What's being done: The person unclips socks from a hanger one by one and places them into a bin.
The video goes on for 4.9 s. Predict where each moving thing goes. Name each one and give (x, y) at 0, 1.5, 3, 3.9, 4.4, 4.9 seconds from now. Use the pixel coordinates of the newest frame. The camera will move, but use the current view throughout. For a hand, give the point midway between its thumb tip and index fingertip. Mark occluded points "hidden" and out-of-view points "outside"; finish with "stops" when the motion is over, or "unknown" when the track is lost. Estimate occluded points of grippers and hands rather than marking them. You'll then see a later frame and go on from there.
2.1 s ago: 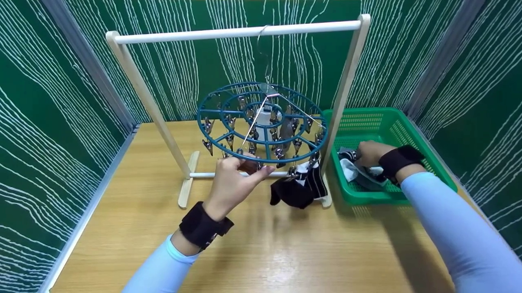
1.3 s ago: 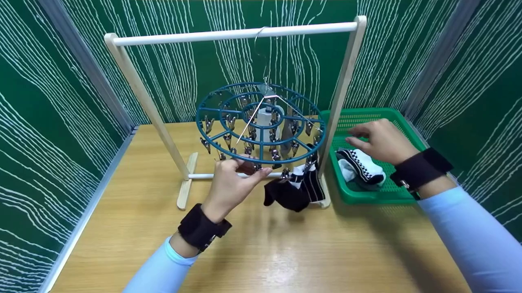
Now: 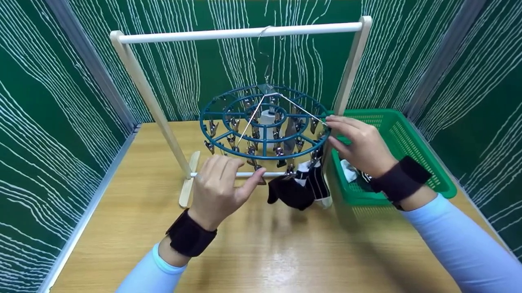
black sock: (290, 193) (290, 193) (290, 193) (272, 194) (271, 196) (273, 199)
left hand: (266, 165) (264, 167) (281, 172) stops
right hand: (338, 129) (326, 143) (330, 162) (295, 192) (286, 197) (285, 197)

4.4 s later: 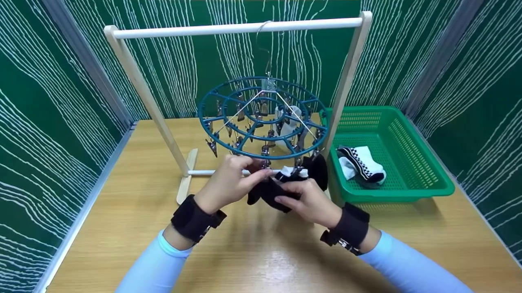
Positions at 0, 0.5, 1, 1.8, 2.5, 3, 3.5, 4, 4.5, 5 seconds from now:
black sock: (270, 194) (271, 196) (273, 204) (291, 205) (329, 182) (356, 152) (369, 132) (369, 129) (357, 142) (353, 151)
right hand: (284, 194) (284, 195) (288, 205) (307, 201) (345, 169) (369, 138) (383, 120) (382, 116) (380, 135) (371, 160)

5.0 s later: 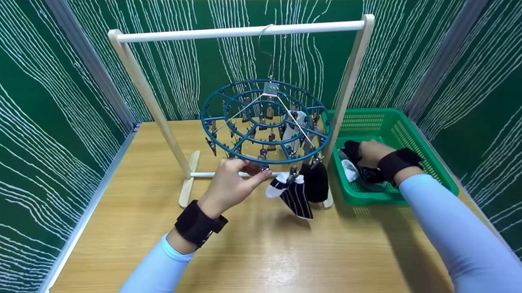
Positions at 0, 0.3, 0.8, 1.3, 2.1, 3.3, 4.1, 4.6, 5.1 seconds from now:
black sock: (355, 154) (354, 158) (360, 165) (363, 169) stops
left hand: (279, 170) (278, 170) (275, 171) (273, 171) (269, 171) (250, 149) (270, 170) (279, 177) (283, 179)
right hand: (373, 163) (369, 169) (366, 159) (360, 136) (336, 135) (325, 144) (320, 147) (320, 149) (322, 155)

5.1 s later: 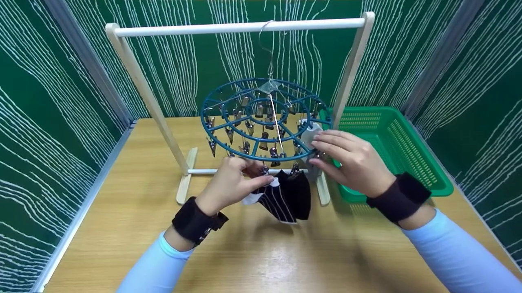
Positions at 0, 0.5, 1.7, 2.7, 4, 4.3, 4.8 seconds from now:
black and white striped sock: (274, 199) (274, 199) (277, 195) (287, 214) (361, 162) (367, 149) (375, 129)
right hand: (320, 151) (308, 185) (290, 199) (300, 201) (370, 149) (380, 135) (389, 119)

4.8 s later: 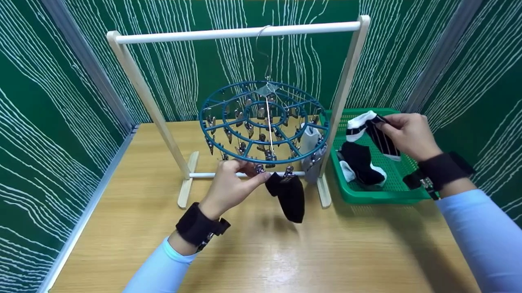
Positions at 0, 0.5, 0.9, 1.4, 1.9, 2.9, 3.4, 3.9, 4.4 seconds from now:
black and white striped sock: (374, 131) (367, 131) (366, 132) (352, 153) (351, 157) (360, 168) stops
left hand: (276, 173) (276, 173) (276, 173) (275, 174) (274, 173) (272, 174) (265, 175) (270, 182) (283, 173)
right hand: (388, 121) (386, 128) (386, 137) (369, 158) (365, 160) (346, 135) (333, 135) (331, 137) (326, 144)

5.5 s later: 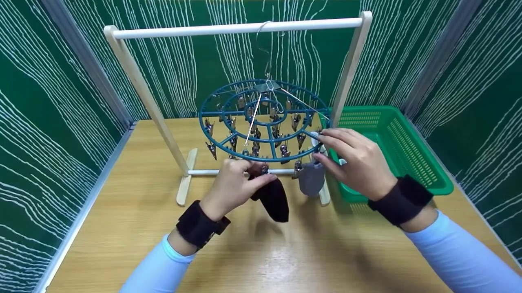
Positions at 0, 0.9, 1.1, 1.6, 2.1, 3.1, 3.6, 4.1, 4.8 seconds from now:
black sock: (273, 198) (273, 198) (278, 198) (281, 198) (284, 198) (332, 175) (367, 140) (366, 127) (356, 149)
right hand: (327, 146) (298, 191) (292, 194) (293, 192) (297, 196) (347, 172) (386, 131) (386, 120) (380, 144)

